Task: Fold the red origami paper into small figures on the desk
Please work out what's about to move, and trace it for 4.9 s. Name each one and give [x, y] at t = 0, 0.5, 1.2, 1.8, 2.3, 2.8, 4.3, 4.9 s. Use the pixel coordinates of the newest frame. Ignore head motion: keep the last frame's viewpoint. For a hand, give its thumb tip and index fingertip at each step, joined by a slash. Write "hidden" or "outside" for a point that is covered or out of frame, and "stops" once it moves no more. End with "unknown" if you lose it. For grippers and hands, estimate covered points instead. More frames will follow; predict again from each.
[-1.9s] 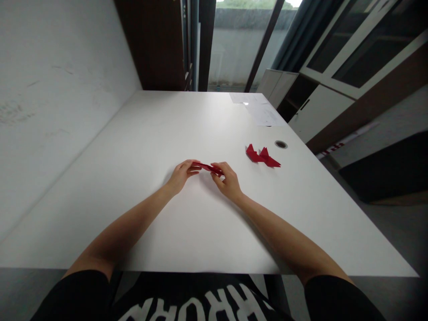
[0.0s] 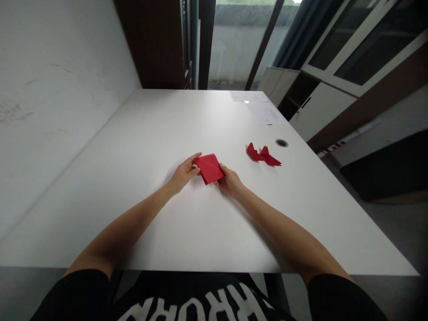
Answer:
red folded origami paper square: [209, 169] [207, 170] [210, 168] [204, 173] [201, 165] [203, 172] [209, 169] [207, 172]
left hand: [201, 169]/[200, 154] [195, 161]/[196, 163] [198, 164]/[198, 166] [195, 161]/[191, 168] [193, 160]/[188, 169] [196, 163]/[191, 170] [208, 183]/[208, 167] [196, 170]/[199, 168]
right hand: [219, 162]/[216, 169] [221, 161]/[216, 163] [217, 167]/[214, 168] [215, 168]/[215, 175] [216, 171]/[212, 169] [212, 177]/[211, 163] [212, 172]/[219, 170] [215, 170]/[219, 170]

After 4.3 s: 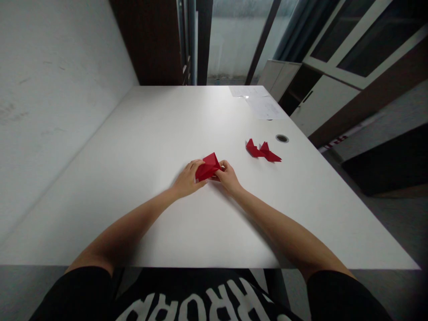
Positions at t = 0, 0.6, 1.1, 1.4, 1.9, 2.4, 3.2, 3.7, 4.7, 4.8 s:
red folded origami paper square: [208, 167] [206, 170] [204, 170] [203, 174] [204, 173] [206, 175] [207, 175] [208, 175] [211, 176] [211, 177]
left hand: [207, 181]/[207, 165] [195, 168]/[198, 166] [194, 165]/[196, 163] [194, 166]/[199, 164] [195, 175]/[198, 174] [197, 173]/[198, 173] [196, 171]/[194, 173] [197, 170]/[194, 174] [201, 173]/[197, 178] [200, 173]/[197, 178]
right hand: [211, 169]/[219, 168] [214, 167]/[218, 167] [216, 164]/[215, 166] [214, 169]/[210, 163] [208, 180]/[204, 177] [207, 174]/[208, 178] [210, 169]/[214, 175] [210, 168]/[216, 174] [219, 168]/[219, 172] [217, 168]/[218, 172]

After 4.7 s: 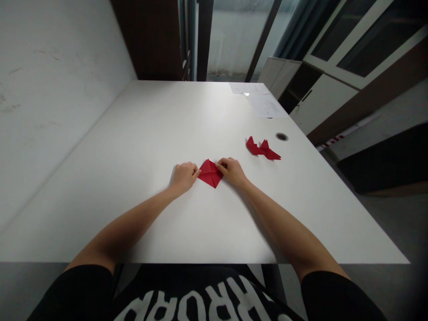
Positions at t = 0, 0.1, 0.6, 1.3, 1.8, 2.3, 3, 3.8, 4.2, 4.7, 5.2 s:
red folded origami paper square: [211, 173] [211, 174] [209, 175] [207, 175] [206, 174] [206, 174] [205, 172] [203, 166] [204, 169] [205, 169] [207, 171]
left hand: [200, 170]/[196, 175] [199, 170]/[196, 175] [200, 168]/[196, 174] [197, 168]/[194, 171] [197, 167]/[193, 170] [198, 169]/[202, 168] [197, 171]/[202, 163] [195, 166]/[198, 165] [196, 167]/[199, 166] [200, 172]/[200, 174] [199, 172]/[201, 168]
right hand: [218, 165]/[219, 169] [217, 165]/[217, 169] [215, 167]/[218, 170] [214, 166]/[216, 168] [213, 165]/[216, 166] [214, 165]/[216, 166] [215, 167]/[214, 167] [211, 173]/[208, 172] [214, 169]/[211, 171] [214, 166]/[213, 169] [216, 164]/[215, 166]

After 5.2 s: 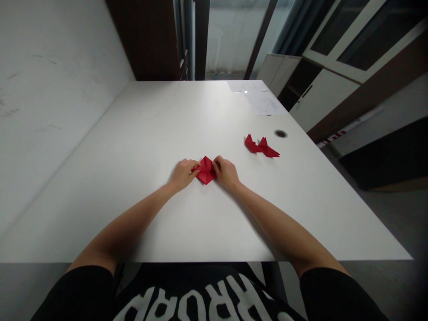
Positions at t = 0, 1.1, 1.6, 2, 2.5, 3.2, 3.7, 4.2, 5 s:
left hand: [198, 171]/[200, 168] [199, 169]/[200, 169] [198, 170]/[201, 169] [198, 170]/[202, 167] [199, 171]/[201, 170] [207, 185]/[210, 172] [207, 189]/[207, 172] [210, 188]/[211, 171] [209, 187]/[208, 166]
right hand: [215, 163]/[213, 165] [211, 166]/[214, 170] [214, 165]/[214, 170] [213, 165]/[214, 169] [214, 166]/[215, 168] [213, 164]/[215, 166] [214, 163]/[216, 166] [217, 161]/[220, 164] [212, 177]/[206, 165]

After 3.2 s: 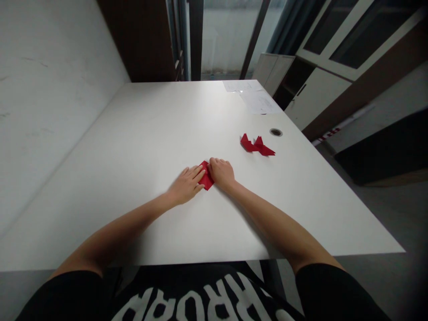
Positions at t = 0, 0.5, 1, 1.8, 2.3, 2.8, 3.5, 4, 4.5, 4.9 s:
left hand: [204, 185]/[207, 172] [205, 189]/[204, 172] [207, 188]/[208, 171] [206, 187]/[205, 167] [200, 185]/[202, 167] [192, 188]/[196, 171] [197, 174]/[204, 162] [197, 173]/[203, 161] [200, 177]/[204, 162] [200, 185]/[204, 167]
right hand: [210, 164]/[212, 166] [211, 163]/[213, 166] [214, 161]/[217, 164] [209, 177]/[203, 165] [214, 176]/[211, 166] [216, 179]/[213, 166] [210, 178]/[204, 166] [208, 178]/[202, 167] [205, 179]/[205, 164] [211, 175]/[213, 162]

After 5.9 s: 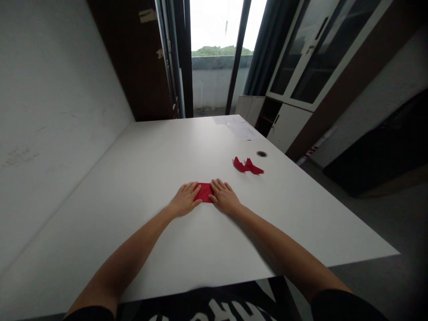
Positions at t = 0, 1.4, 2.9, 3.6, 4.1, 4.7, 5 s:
red folded origami paper square: [204, 193] [199, 194] [204, 175] stops
left hand: [201, 200]/[202, 187] [191, 182]/[195, 183] [191, 168]/[196, 168] [189, 168]/[196, 174] [195, 170]/[198, 177] [198, 174]/[198, 174] [199, 179]/[200, 178]
right hand: [209, 196]/[210, 183] [209, 190]/[207, 186] [204, 177]/[204, 175] [208, 176]/[207, 174] stops

